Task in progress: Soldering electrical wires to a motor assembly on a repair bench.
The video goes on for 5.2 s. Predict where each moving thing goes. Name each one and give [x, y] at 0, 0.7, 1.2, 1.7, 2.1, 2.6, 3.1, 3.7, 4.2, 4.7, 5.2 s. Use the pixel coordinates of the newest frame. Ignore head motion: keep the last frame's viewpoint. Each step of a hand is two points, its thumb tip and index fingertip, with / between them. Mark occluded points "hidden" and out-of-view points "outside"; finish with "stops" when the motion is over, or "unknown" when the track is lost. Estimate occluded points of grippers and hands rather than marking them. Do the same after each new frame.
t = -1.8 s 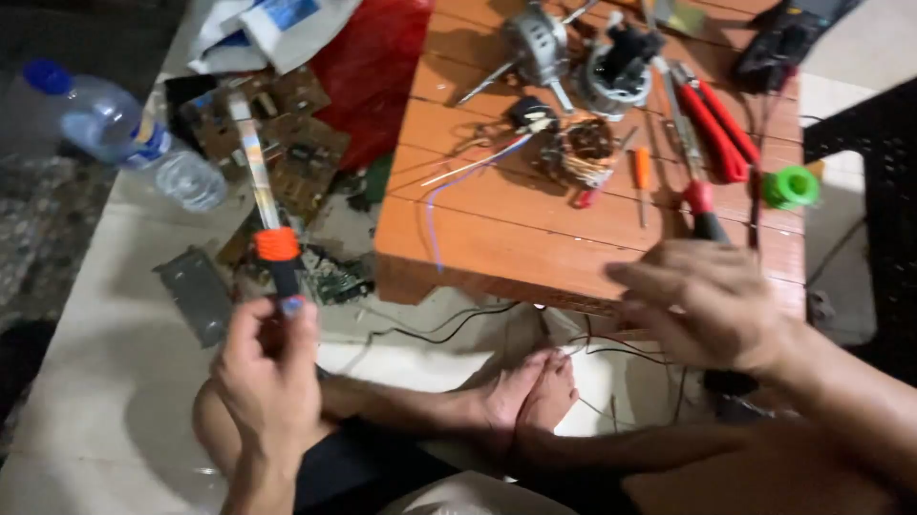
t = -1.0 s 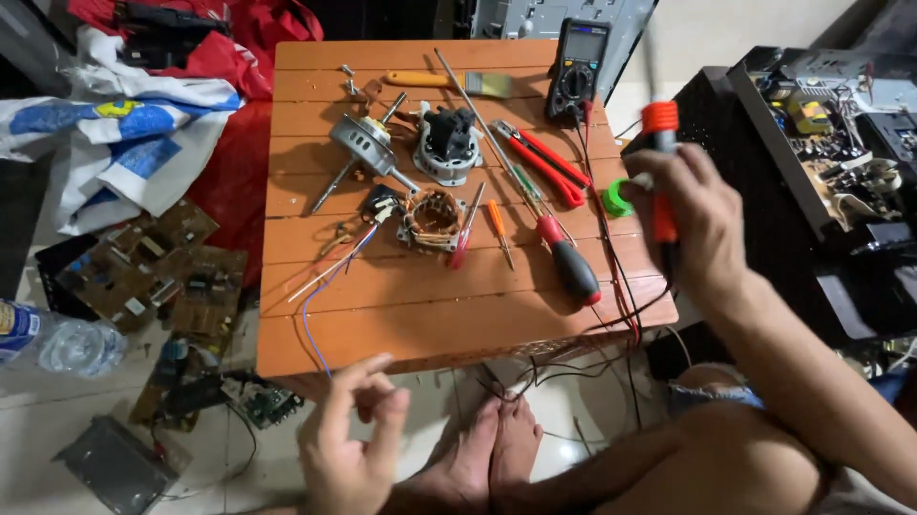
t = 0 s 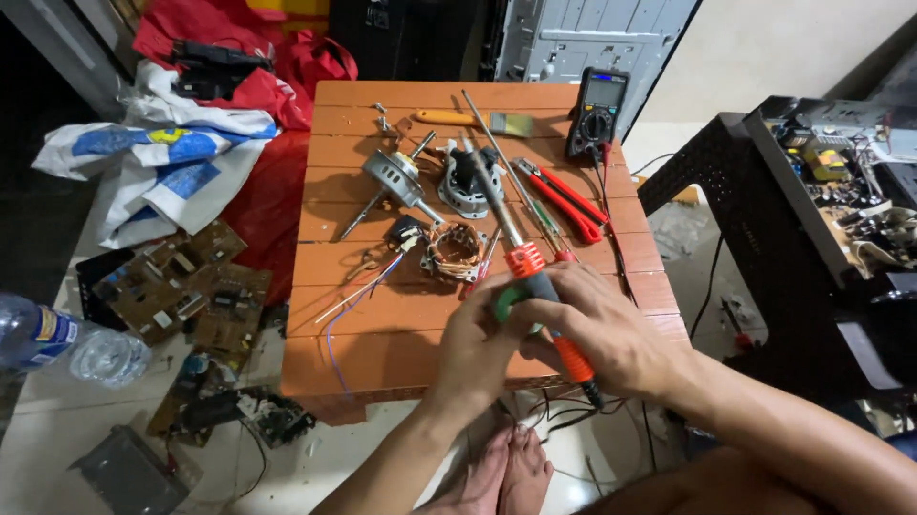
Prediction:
orange and black soldering iron: [526, 262] [510, 254] [570, 239] [555, 287] [554, 291] stops
green solder wire spool: [509, 302] [472, 340] [401, 293] [411, 295] [412, 295] stops
left hand: [526, 305]/[526, 274] [509, 333]/[507, 337] [422, 268]/[420, 280] [424, 273]/[421, 280] [424, 274]/[422, 284] [425, 274]/[423, 283] [427, 274]/[423, 279] [427, 275]/[425, 280] [426, 274]/[419, 280] [422, 269]/[419, 270] [427, 272]/[423, 273]
right hand: [515, 335]/[505, 305] [515, 305]/[506, 297] [599, 269]/[590, 225] [595, 311]/[583, 284] [590, 316]/[581, 293] [586, 319]/[579, 294] [594, 321]/[584, 294] [592, 322]/[580, 297] [593, 322]/[581, 296] [589, 324]/[580, 299] [587, 324]/[573, 300]

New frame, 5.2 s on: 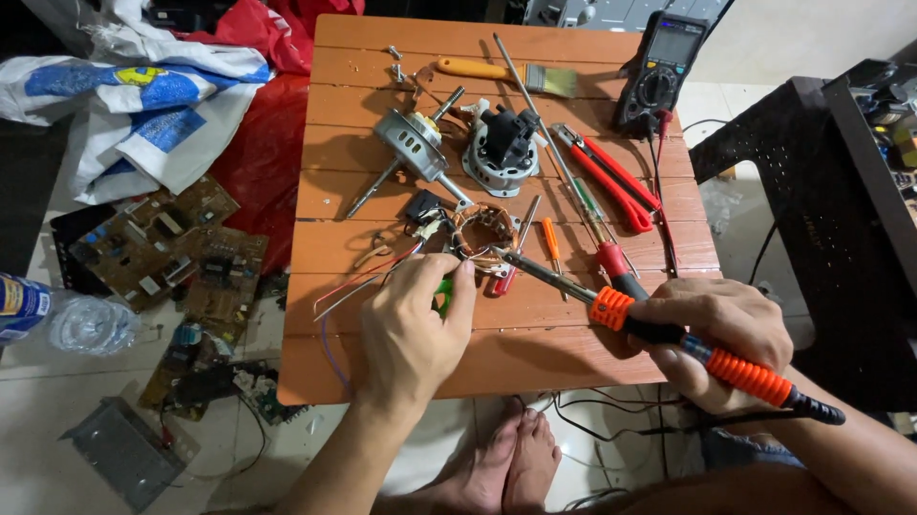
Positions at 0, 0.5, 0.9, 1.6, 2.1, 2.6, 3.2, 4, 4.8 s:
orange and black soldering iron: [612, 309] [612, 309] [610, 311] [614, 312] [611, 313] [606, 310] [615, 313] [625, 288] [614, 304]
green solder wire spool: [444, 293] [444, 293] [446, 293] [444, 293] [449, 292] [444, 291] [445, 293] [460, 303] [456, 305]
left hand: [460, 267]/[457, 268] [461, 265]/[460, 267] [463, 265]/[460, 269] [462, 262]/[455, 271] [466, 263]/[460, 269] [463, 262]/[456, 268] [462, 264]/[456, 270] [487, 268]/[476, 265] [463, 251]/[465, 244]
right hand: [655, 345]/[640, 315] [657, 349]/[639, 317] [651, 350]/[640, 319] [657, 351]/[642, 320] [652, 355]/[639, 324] [646, 354]/[633, 320] [659, 352]/[642, 319] [667, 329]/[659, 293] [652, 339]/[639, 309]

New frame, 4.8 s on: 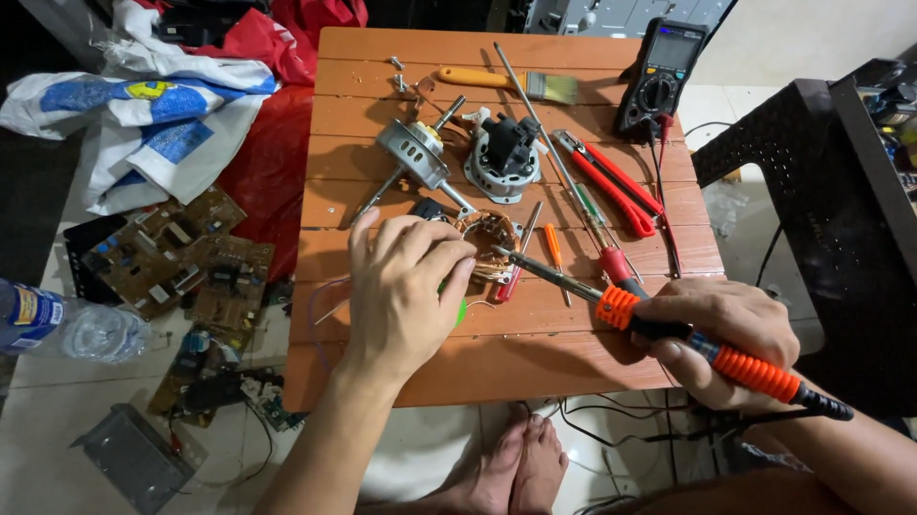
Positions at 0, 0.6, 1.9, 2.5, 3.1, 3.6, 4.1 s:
orange and black soldering iron: [618, 308] [614, 314] [607, 318] [609, 317] [632, 294] [636, 296] [623, 308]
green solder wire spool: [460, 310] [461, 310] [462, 310] [462, 310] [461, 307] [438, 294] [451, 290]
left hand: [466, 257]/[468, 249] [468, 257]/[464, 258] [470, 256]/[466, 259] [469, 255]/[466, 257] [477, 296]/[468, 275] [464, 309]/[457, 298] [462, 262]/[457, 267]
right hand: [657, 343]/[644, 313] [657, 347]/[643, 321] [643, 357]/[632, 328] [650, 358]/[638, 326] [673, 329]/[665, 297] [676, 331]/[667, 301] [662, 345]/[648, 317]

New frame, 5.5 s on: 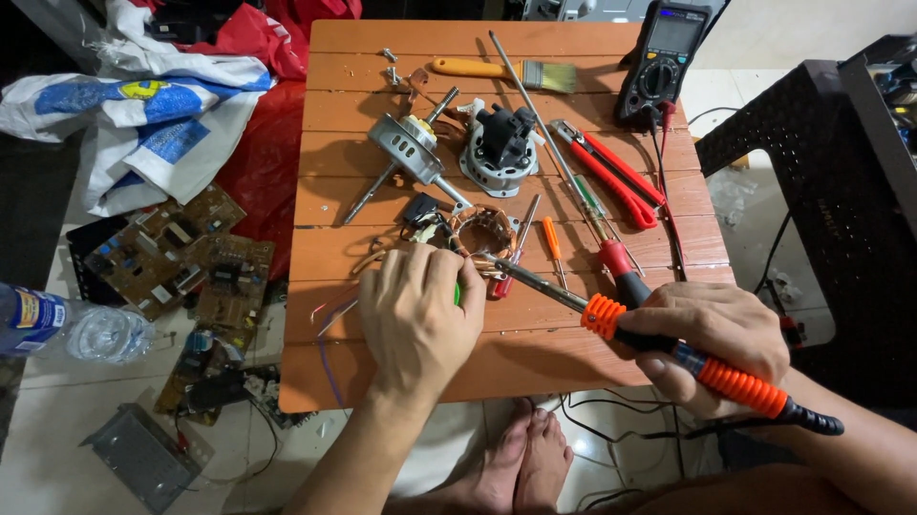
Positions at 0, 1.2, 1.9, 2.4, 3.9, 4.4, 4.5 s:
orange and black soldering iron: [603, 316] [603, 317] [600, 318] [603, 318] [615, 322] [632, 312] [637, 297]
left hand: [459, 252]/[453, 272] [458, 262]/[458, 250] [459, 259]/[459, 253] [456, 264]/[458, 251] [460, 266]/[461, 257] stops
right hand: [642, 356]/[627, 325] [641, 353]/[629, 328] [637, 356]/[626, 330] [638, 354]/[628, 328] [648, 358]/[638, 331] [670, 345]/[658, 319] [669, 334]/[660, 305]

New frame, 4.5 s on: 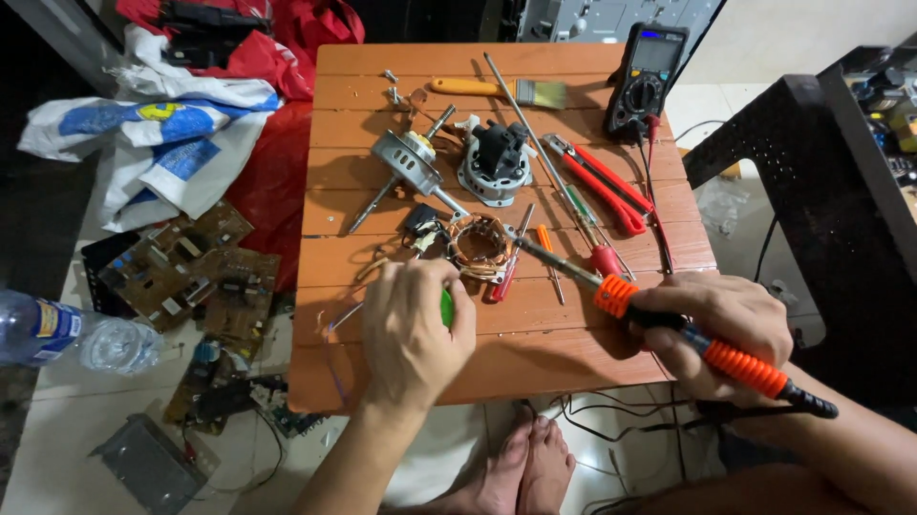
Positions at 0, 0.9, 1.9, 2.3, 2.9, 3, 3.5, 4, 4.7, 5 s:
orange and black soldering iron: [616, 296] [354, 393] [142, 465] [135, 471] [153, 460] stops
copper-wound motor stator with wires: [480, 246] [480, 246] [480, 246] [480, 246] [480, 246] [480, 246] [480, 246] [499, 254] [496, 244] [497, 241]
small tan insulating sleeve: hidden hidden hidden hidden hidden [329, 237] [429, 237] [557, 238] [545, 245] [548, 243]
left hand: [452, 278]/[451, 271] [398, 503]/[404, 457] [167, 474]/[175, 498] [152, 490]/[143, 509] [237, 478]/[231, 466] [247, 469]/[241, 455] [407, 283]/[402, 259] [559, 234]/[562, 233] [545, 241]/[548, 244] [545, 236]/[548, 238]
right hand: [650, 331]/[641, 304] [510, 417]/[449, 343] [495, 475]/[452, 461] [472, 448]/[464, 448] [374, 258]/[385, 253] [366, 258]/[380, 253] [513, 192]/[503, 183] [559, 250]/[559, 231] [552, 248]/[550, 251] [552, 252]/[549, 246]

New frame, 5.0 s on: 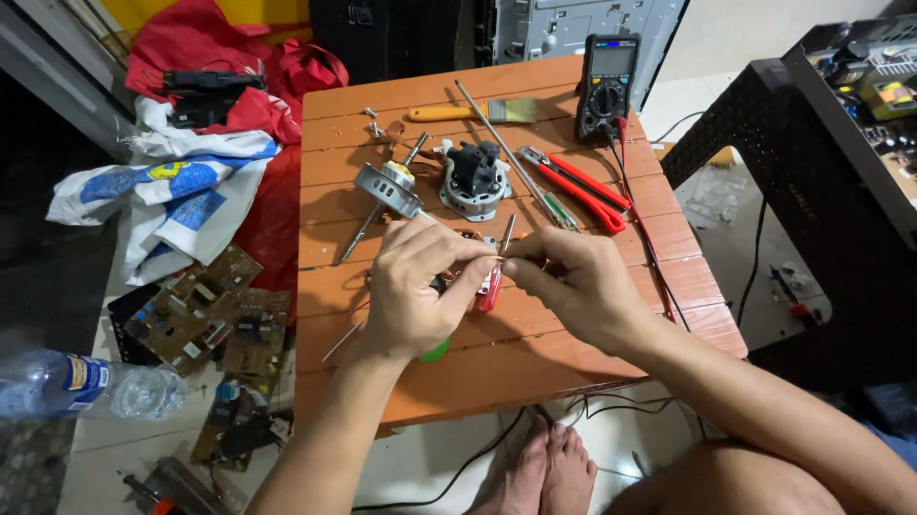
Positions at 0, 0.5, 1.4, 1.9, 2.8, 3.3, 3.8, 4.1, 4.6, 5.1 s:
left hand: [494, 253]/[497, 255] [498, 265]/[499, 259] [480, 245]/[488, 263] [502, 257]/[504, 255] [497, 268]/[488, 262] [483, 259]/[480, 251] [487, 261]/[484, 252] [486, 258]/[484, 248] [486, 249]/[488, 239] [447, 281]/[451, 277]
right hand: [511, 267]/[508, 261] [510, 268]/[509, 270] [512, 268]/[510, 252] [518, 260]/[519, 250] [489, 275]/[483, 282] [493, 268]/[484, 263] [497, 261]/[499, 267] [504, 252]/[499, 273] [504, 249]/[502, 264] [487, 267]/[485, 260]

